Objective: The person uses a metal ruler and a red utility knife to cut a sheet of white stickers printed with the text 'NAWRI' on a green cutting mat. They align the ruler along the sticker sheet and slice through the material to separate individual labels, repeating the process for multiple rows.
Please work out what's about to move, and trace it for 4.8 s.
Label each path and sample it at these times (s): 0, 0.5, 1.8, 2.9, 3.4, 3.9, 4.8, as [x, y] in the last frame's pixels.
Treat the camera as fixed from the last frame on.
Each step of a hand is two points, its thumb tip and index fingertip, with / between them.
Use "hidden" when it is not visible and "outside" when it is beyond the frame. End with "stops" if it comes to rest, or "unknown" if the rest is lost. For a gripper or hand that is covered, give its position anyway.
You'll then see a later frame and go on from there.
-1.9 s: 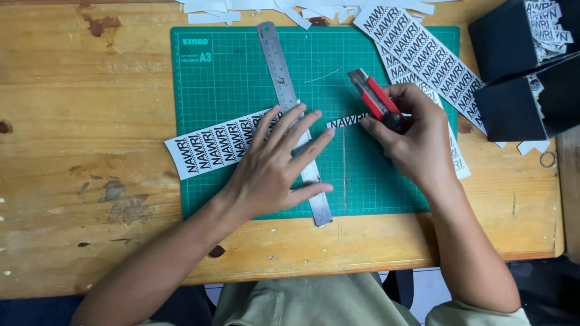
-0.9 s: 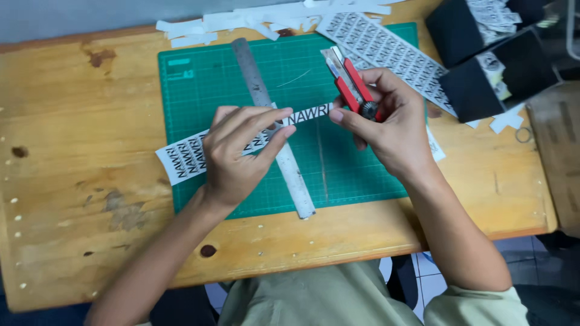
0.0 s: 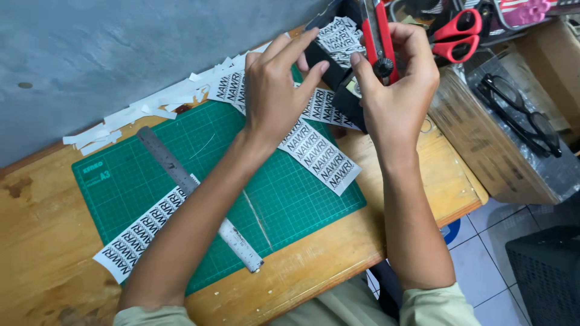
red utility knife: [377, 38] [224, 173] [227, 178] [228, 178] [228, 178] [227, 178] [221, 175]
left hand: [325, 61]/[318, 29] [216, 207]/[171, 163] [217, 208]/[172, 169] [222, 214]/[175, 173] [222, 214]/[174, 173] [221, 215]/[184, 181] [225, 216]/[190, 190]
right hand: [357, 52]/[378, 34] [227, 189]/[225, 169] [227, 193]/[225, 173] [228, 193]/[226, 172] [228, 194]/[226, 173] [227, 195]/[225, 172] [225, 190]/[213, 161]

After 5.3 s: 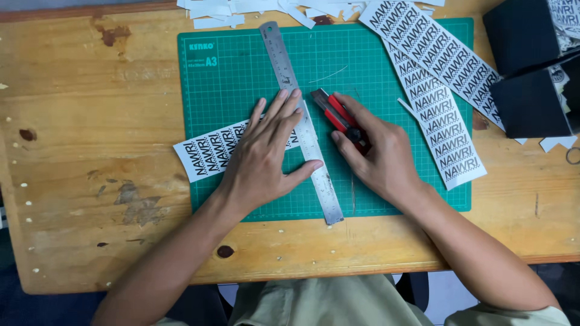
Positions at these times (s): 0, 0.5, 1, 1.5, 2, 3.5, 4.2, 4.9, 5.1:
red utility knife: [339, 118] [338, 116] [338, 117] [330, 116] [314, 108] [345, 108] [345, 114] stops
metal ruler: [303, 125] [302, 123] [303, 124] [303, 125] [301, 126] [283, 134] [287, 123] stops
left hand: [323, 162]/[306, 113] [323, 162]/[305, 114] [323, 161]/[305, 114] [322, 161]/[299, 122] [320, 159]/[296, 132] [298, 172]/[278, 134] [305, 161]/[288, 122] [306, 160]/[288, 122] [310, 163]/[289, 120]
right hand: [336, 135]/[337, 97] [335, 134]/[337, 96] [335, 135]/[337, 97] [335, 138]/[332, 95] [332, 136]/[320, 94] [349, 127]/[348, 91] [341, 130]/[345, 97] [338, 132]/[341, 98] [338, 132]/[340, 97]

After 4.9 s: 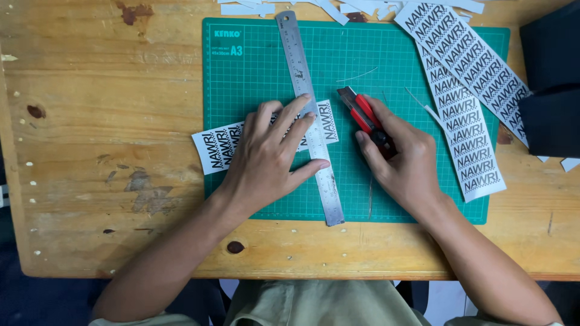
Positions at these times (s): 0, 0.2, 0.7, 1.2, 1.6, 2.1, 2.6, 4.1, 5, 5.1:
red utility knife: [364, 118] [365, 118] [363, 118] [363, 118] [364, 118] [363, 118] [362, 118] [336, 119] [355, 180] [382, 145]
left hand: [325, 161]/[311, 120] [327, 164]/[311, 118] [329, 167]/[310, 118] [330, 167]/[311, 117] [331, 167]/[311, 118] [331, 166]/[312, 118] [330, 172]/[312, 118] [321, 170]/[311, 128] [326, 170]/[309, 130] [328, 172]/[309, 129]
right hand: [360, 135]/[367, 100] [361, 135]/[366, 98] [359, 135]/[365, 99] [359, 135]/[365, 99] [359, 135]/[366, 99] [359, 136]/[366, 98] [359, 136]/[364, 99] [341, 140]/[338, 101] [366, 201]/[345, 159] [383, 170]/[381, 128]

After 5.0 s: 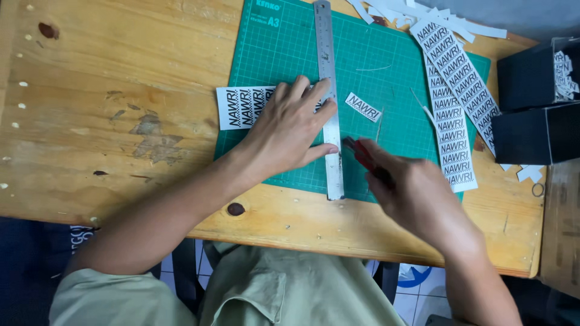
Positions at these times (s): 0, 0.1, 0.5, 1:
red utility knife: [364, 157] [392, 129] [412, 124] [403, 130]
left hand: [335, 149]/[328, 107] [337, 150]/[329, 106] [354, 165]/[371, 105] [359, 171]/[377, 112]
right hand: [372, 177]/[357, 138] [391, 150]/[392, 114] [420, 141]/[415, 114] [410, 144]/[398, 116]

